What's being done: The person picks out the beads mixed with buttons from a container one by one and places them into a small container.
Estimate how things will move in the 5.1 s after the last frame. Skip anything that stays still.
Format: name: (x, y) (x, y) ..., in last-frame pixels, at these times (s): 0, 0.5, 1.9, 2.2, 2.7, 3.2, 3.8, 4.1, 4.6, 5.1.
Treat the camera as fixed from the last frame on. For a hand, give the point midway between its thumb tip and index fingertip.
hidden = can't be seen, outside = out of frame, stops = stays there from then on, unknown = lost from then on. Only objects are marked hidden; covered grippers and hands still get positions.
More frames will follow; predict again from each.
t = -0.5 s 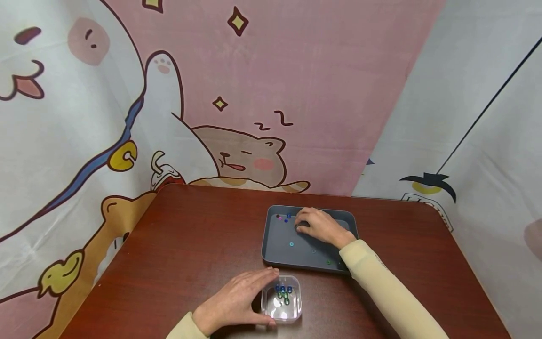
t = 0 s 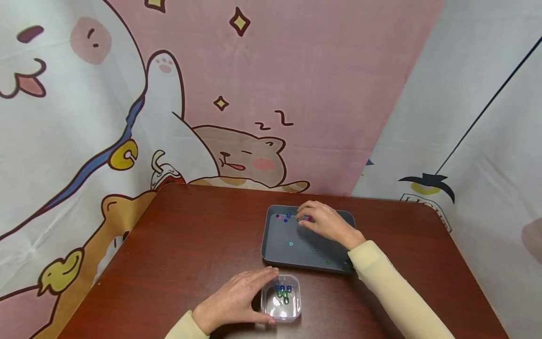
small brown bead: (300, 219) (301, 219) (304, 264) (300, 280) (293, 296) (293, 302) (279, 315) (279, 315) (279, 315) hidden
right hand: (304, 224) (305, 224) (308, 268) (303, 281) (300, 298) (299, 304) (300, 295) (309, 260) (307, 228) (298, 222)

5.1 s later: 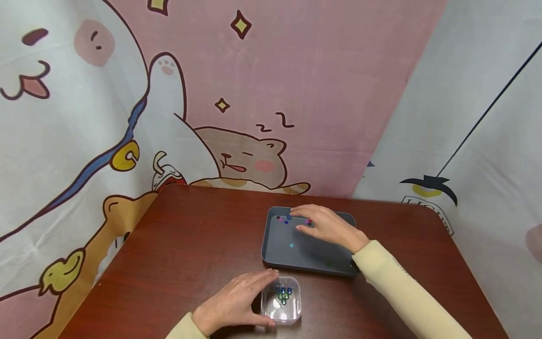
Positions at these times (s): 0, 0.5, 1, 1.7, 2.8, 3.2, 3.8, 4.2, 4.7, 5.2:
small blue bead: (289, 218) (289, 218) (289, 218) hidden (290, 225) (290, 226) (293, 222) (295, 221) (296, 236) hidden
right hand: (299, 224) (296, 223) (294, 223) (294, 223) (295, 228) (296, 228) (299, 224) (300, 224) (302, 239) unknown

